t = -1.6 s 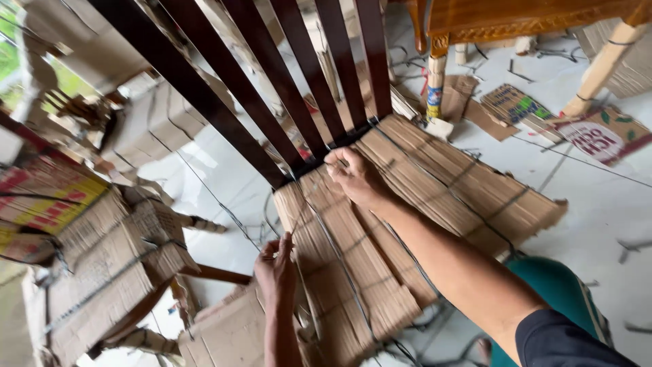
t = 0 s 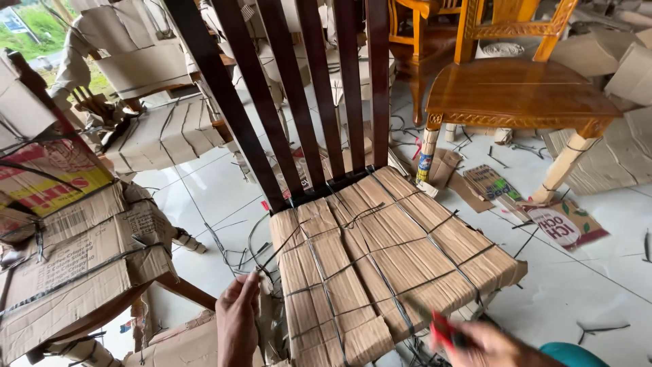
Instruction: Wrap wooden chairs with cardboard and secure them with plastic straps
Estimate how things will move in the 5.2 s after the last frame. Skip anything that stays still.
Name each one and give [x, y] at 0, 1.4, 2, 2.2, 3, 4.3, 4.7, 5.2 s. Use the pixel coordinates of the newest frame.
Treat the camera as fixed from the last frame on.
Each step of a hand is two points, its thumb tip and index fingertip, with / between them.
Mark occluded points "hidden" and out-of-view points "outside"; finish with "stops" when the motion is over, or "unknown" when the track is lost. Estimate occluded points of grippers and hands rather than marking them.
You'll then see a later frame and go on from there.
dark wooden slat-back chair with cardboard-wrapped seat: [362, 234] [362, 234] [363, 240] [366, 242] [419, 242] [432, 237] [432, 240] [436, 241]
red utility knife: hidden [364, 227] outside outside outside stops
length of grey plastic strap: [267, 261] [227, 294] outside outside outside outside outside outside
left hand: [256, 277]/[262, 281] [208, 308]/[217, 309] outside [321, 360]/[285, 336] [423, 366]/[427, 360] outside outside outside

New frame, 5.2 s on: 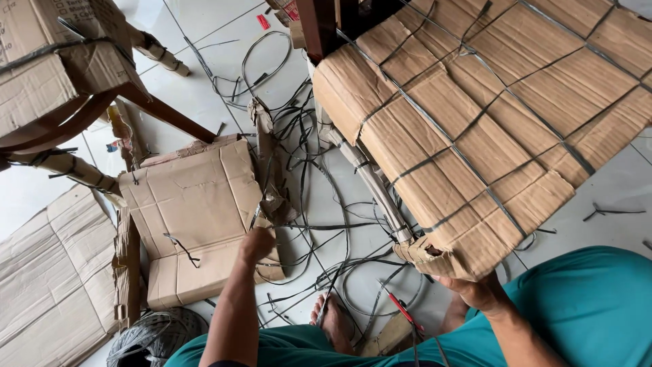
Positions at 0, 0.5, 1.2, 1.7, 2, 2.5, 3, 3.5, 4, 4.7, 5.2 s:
dark wooden slat-back chair with cardboard-wrapped seat: [469, 87] [464, 94] [453, 88] [461, 70] stops
length of grey plastic strap: [259, 222] [315, 254] [404, 274] [450, 305] [476, 319] [478, 288] [459, 252] [437, 261] [408, 275] [459, 292] [479, 310]
left hand: [266, 243]/[265, 247] [320, 257]/[317, 258] [438, 281]/[425, 260] [438, 300]/[435, 298] [475, 328]/[465, 328] [468, 264]/[454, 262] [427, 267]/[436, 242] [404, 223]/[405, 219] [360, 260]/[364, 258] [463, 291]/[462, 300] [463, 287]/[465, 295]
right hand: [438, 276]/[433, 249] [430, 273]/[431, 238] [468, 288]/[466, 240] [473, 331]/[450, 297] [516, 328]/[476, 318] [520, 295]/[482, 285] [474, 242]/[469, 247] [453, 246]/[441, 235] [427, 282]/[449, 279] [458, 297]/[454, 293] [494, 326]/[480, 315]

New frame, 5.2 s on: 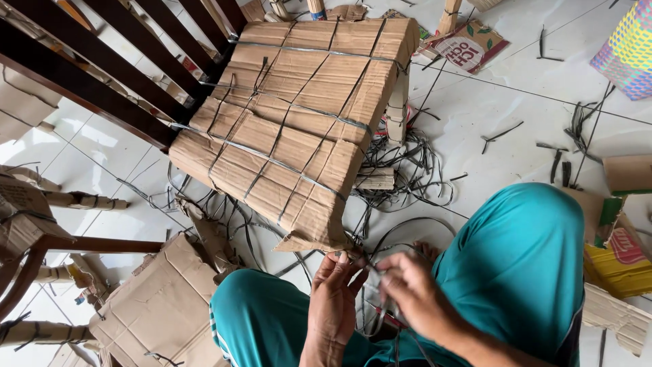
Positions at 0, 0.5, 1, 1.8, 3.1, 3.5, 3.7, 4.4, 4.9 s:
length of grey plastic strap: [367, 267] [358, 274] [350, 260] [359, 264] [355, 271] [347, 266] [346, 263] [342, 273] [341, 277]
left hand: [346, 255]/[347, 260] [353, 260]/[352, 268] [365, 270]/[368, 270] [348, 259]/[344, 280] [353, 284]/[358, 291] [343, 283]/[347, 287] [344, 273]/[352, 280] [338, 291]/[346, 304] [333, 307]/[343, 320]
right hand: [382, 274]/[378, 271] [367, 290]/[369, 286] [347, 254]/[368, 270] [373, 265]/[389, 271] [354, 243]/[351, 258] [361, 227]/[357, 244] [361, 225]/[356, 245] [350, 244]/[369, 259] [355, 237]/[364, 253]

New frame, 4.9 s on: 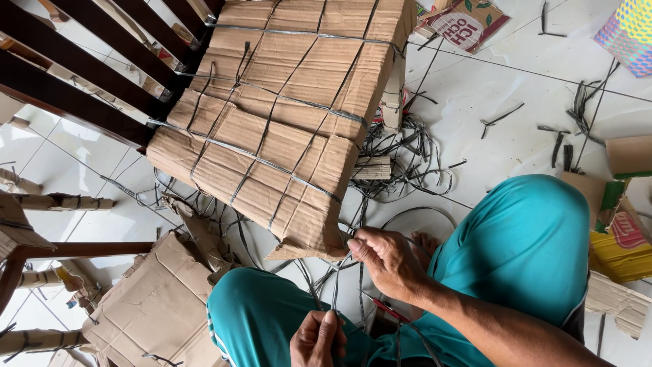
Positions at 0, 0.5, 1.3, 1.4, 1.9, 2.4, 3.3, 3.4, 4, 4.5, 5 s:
length of grey plastic strap: [337, 280] [334, 282] [321, 280] [321, 281] [324, 272] [346, 256] [345, 254] [346, 255] [345, 253] [343, 251] [342, 248]
left hand: [330, 310]/[341, 322] [316, 324]/[315, 336] [278, 339]/[282, 304] [277, 341]/[288, 313] [325, 322]/[285, 275] [339, 253]/[346, 268] [329, 255]/[337, 270] [330, 254]/[338, 269] [331, 253]/[338, 272] [328, 255]/[335, 278] [328, 255]/[331, 279]
right hand: [351, 241]/[361, 257] [357, 235]/[368, 252] [356, 245]/[345, 260] [356, 238]/[347, 259] [352, 224]/[356, 250] [365, 248]/[361, 272] [361, 237]/[365, 259] [360, 238]/[361, 254] [357, 229]/[360, 248] [361, 226]/[361, 244] [359, 224]/[361, 245]

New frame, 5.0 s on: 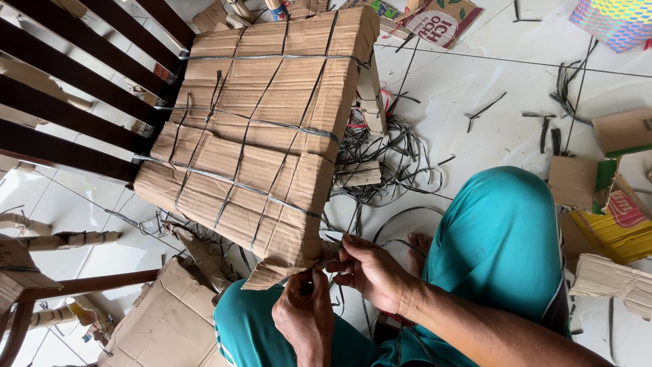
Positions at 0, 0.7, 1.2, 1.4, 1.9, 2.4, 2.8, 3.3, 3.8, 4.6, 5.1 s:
length of grey plastic strap: [328, 261] [324, 260] [323, 259] [321, 259] [317, 255] [320, 265] [318, 268] [321, 272] [317, 277] [313, 271] [323, 272]
left hand: [315, 269]/[320, 293] [318, 267]/[322, 293] [318, 269]/[322, 269] [317, 269]/[320, 271] [304, 278]/[303, 283] [304, 278]/[298, 301] [308, 275]/[297, 302] [303, 283]/[310, 289] [307, 278]/[308, 279] [312, 275]/[305, 300] [310, 274]/[307, 294]
right hand: [343, 235]/[346, 256] [326, 258]/[332, 247] [321, 244]/[320, 244] [316, 244]/[320, 251] [331, 221]/[339, 227] [354, 256]/[351, 263] [322, 267]/[345, 266] [333, 271]/[356, 272] [339, 277]/[324, 287] [314, 270]/[329, 296] [355, 244]/[348, 253]

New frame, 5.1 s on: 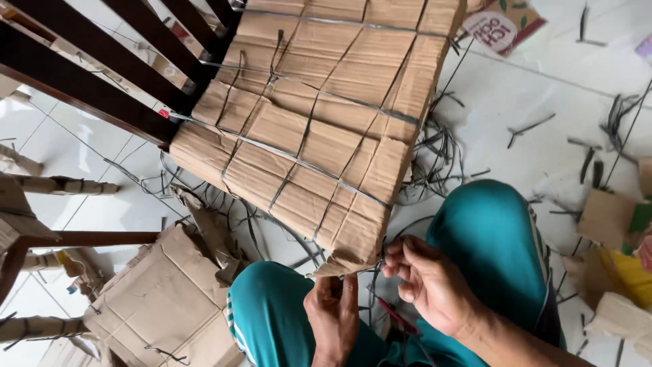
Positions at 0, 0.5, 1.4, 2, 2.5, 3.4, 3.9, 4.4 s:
length of grey plastic strap: [367, 269] [362, 272] [355, 273] [362, 277] [367, 276] [369, 284] [371, 286] [369, 278]
left hand: [353, 269]/[347, 290] [359, 282]/[359, 278] [356, 278]/[353, 276] [363, 290]/[344, 281] [366, 286]/[350, 283] [369, 288]/[351, 282] [366, 290]/[342, 281] [365, 289]/[342, 279]
right hand: [404, 245]/[395, 253] [379, 282]/[366, 278] [378, 296]/[360, 270] [369, 286]/[365, 273] [374, 286]/[374, 280] [385, 300]/[384, 293] [386, 292]/[381, 282] [392, 283]/[380, 281]

